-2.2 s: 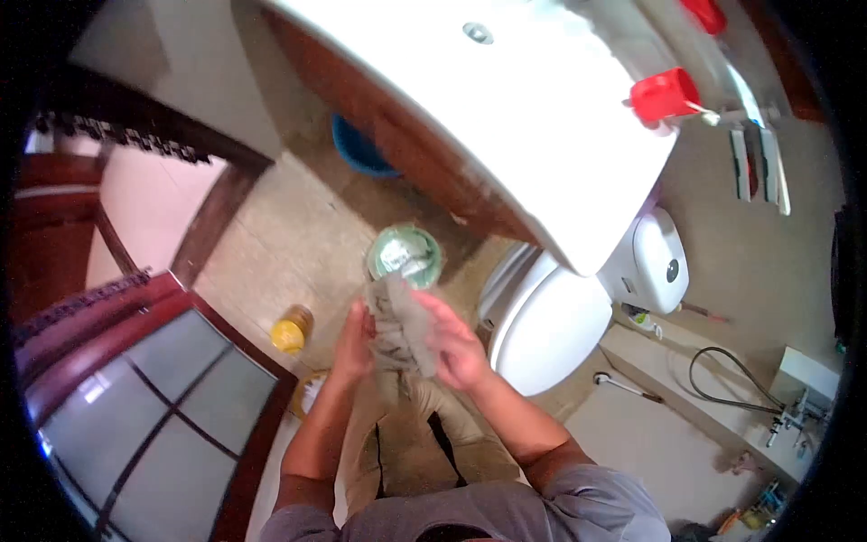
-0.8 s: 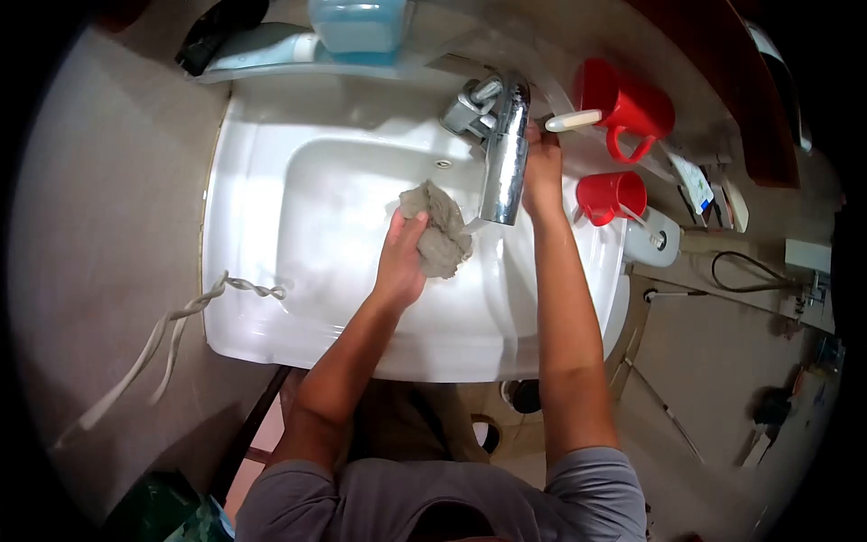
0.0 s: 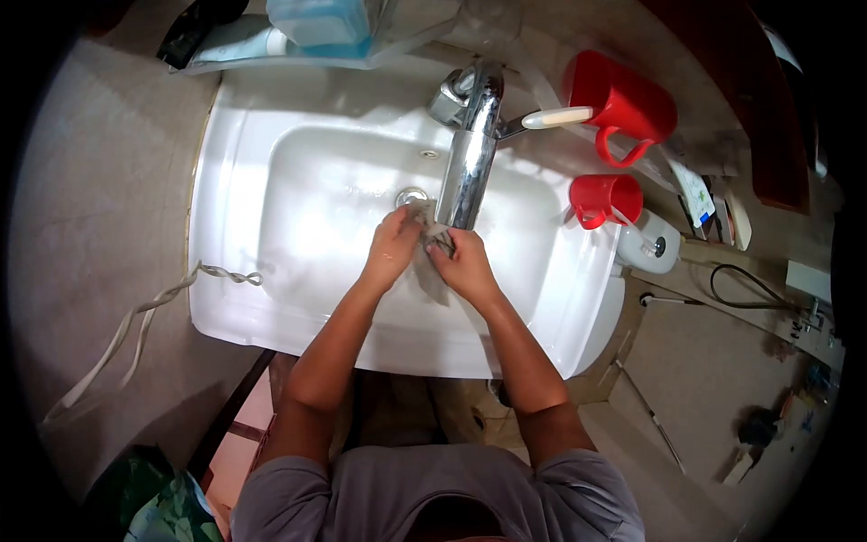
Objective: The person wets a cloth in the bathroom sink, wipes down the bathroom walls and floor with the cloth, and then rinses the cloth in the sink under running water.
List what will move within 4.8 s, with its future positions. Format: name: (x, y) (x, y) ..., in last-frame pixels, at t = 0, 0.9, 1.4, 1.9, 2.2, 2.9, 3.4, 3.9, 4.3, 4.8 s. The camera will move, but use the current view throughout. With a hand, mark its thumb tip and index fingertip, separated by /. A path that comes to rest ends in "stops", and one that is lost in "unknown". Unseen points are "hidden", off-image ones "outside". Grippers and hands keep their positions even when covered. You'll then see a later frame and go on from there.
gray cleaning cloth: (432, 244) (420, 251) (405, 240) (410, 238) (402, 225) (419, 233) (412, 236) (404, 238) (421, 230) (358, 222)
left hand: (418, 222)/(415, 207) (411, 230)/(404, 208) (392, 203)/(407, 205) (403, 211)/(421, 214) (407, 206)/(411, 198) (393, 199)/(414, 200) (403, 218)/(411, 227) (395, 246)/(384, 201) (364, 249)/(356, 218) (308, 280)/(312, 262)
right hand: (434, 246)/(434, 225) (423, 231)/(411, 229) (413, 249)/(408, 241) (405, 244)/(406, 231) (416, 250)/(410, 241) (433, 232)/(430, 216) (388, 253)/(387, 231) (409, 227)/(404, 218) (425, 227)/(431, 226) (368, 229)/(373, 226)

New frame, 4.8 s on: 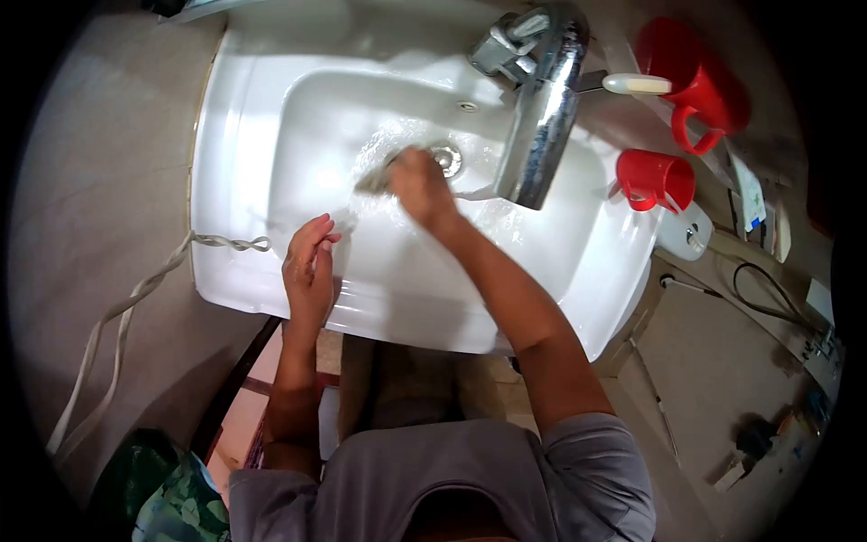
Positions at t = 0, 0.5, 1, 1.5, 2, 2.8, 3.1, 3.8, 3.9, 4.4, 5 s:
gray cleaning cloth: (382, 176) (406, 169) (432, 210) (460, 179) (446, 185) (439, 191) (450, 206) (323, 203) (305, 200) (455, 191) (458, 206)
left hand: (324, 243)/(328, 223) (335, 238)/(337, 216) (427, 169)/(452, 165) (434, 163)/(454, 152) (422, 153)/(445, 149) (438, 226)/(404, 169) (409, 223)/(392, 181) (311, 262)/(316, 241) (308, 262)/(313, 242) (381, 229)/(385, 203) (462, 184)/(457, 159)
right hand: (393, 185)/(399, 182) (397, 187)/(404, 175) (434, 226)/(441, 216) (451, 198)/(457, 188) (455, 219)/(459, 222) (442, 183)/(436, 164) (455, 178)/(443, 179) (337, 233)/(328, 230) (318, 208)/(315, 207) (454, 177)/(454, 167) (461, 182)/(461, 164)

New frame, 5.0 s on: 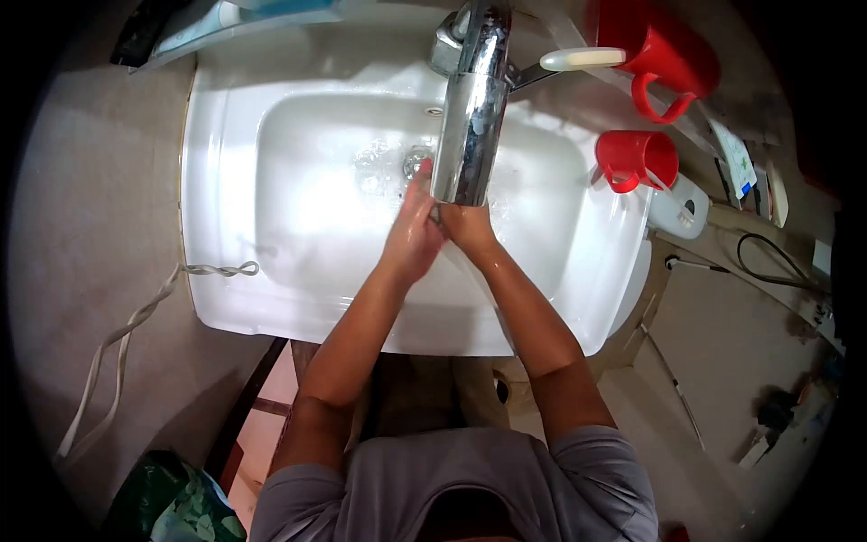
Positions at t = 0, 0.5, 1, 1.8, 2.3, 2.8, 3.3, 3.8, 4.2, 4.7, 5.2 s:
gray cleaning cloth: (435, 211) (428, 203) (426, 217) (430, 210) (415, 204) (416, 225) (418, 228) (423, 226) (398, 200) (433, 232) (438, 231)
left hand: (435, 190)/(430, 165) (394, 172)/(415, 171) (405, 185)/(424, 188) (441, 196)/(436, 186) (397, 183)/(404, 174) (401, 193)/(420, 192) (404, 189)/(420, 179) (396, 184)/(415, 178) (398, 182)/(408, 172) (421, 190)/(431, 179) (416, 183)/(431, 186)
right hand: (436, 187)/(433, 169) (457, 199)/(452, 179) (423, 199)/(419, 192) (454, 185)/(433, 175) (442, 201)/(446, 189) (416, 209)/(417, 200) (422, 226)/(421, 205) (441, 207)/(438, 199) (428, 234)/(427, 219) (440, 194)/(442, 176) (521, 132)/(551, 98)

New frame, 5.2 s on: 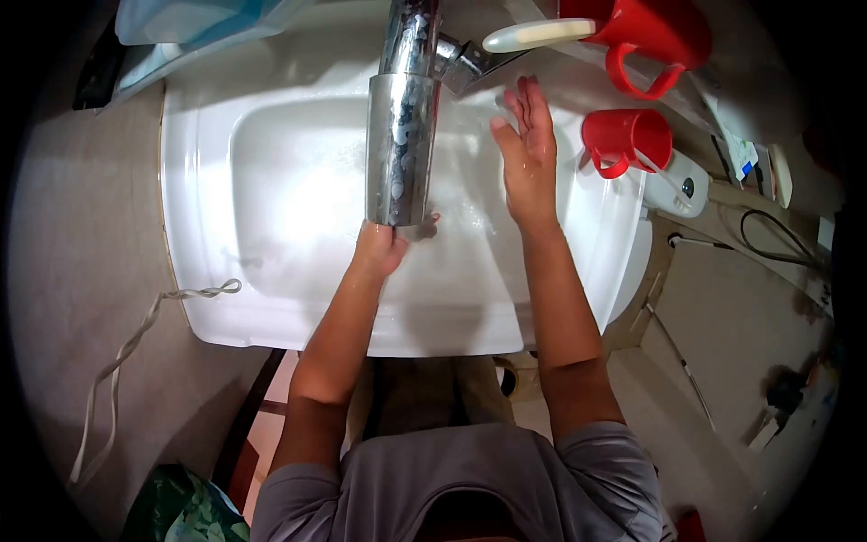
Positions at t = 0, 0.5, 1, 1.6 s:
gray cleaning cloth: (417, 230) (414, 215) (405, 236) (438, 264)
chrome faucet lever: (489, 62) (473, 73) stops
left hand: (391, 183)/(408, 184) (400, 195)/(394, 166) (394, 189)/(401, 208) (443, 266)/(444, 237)
right hand: (491, 122)/(523, 81) (454, 134)/(492, 77) (408, 255)/(398, 212) (482, 327)/(491, 314)

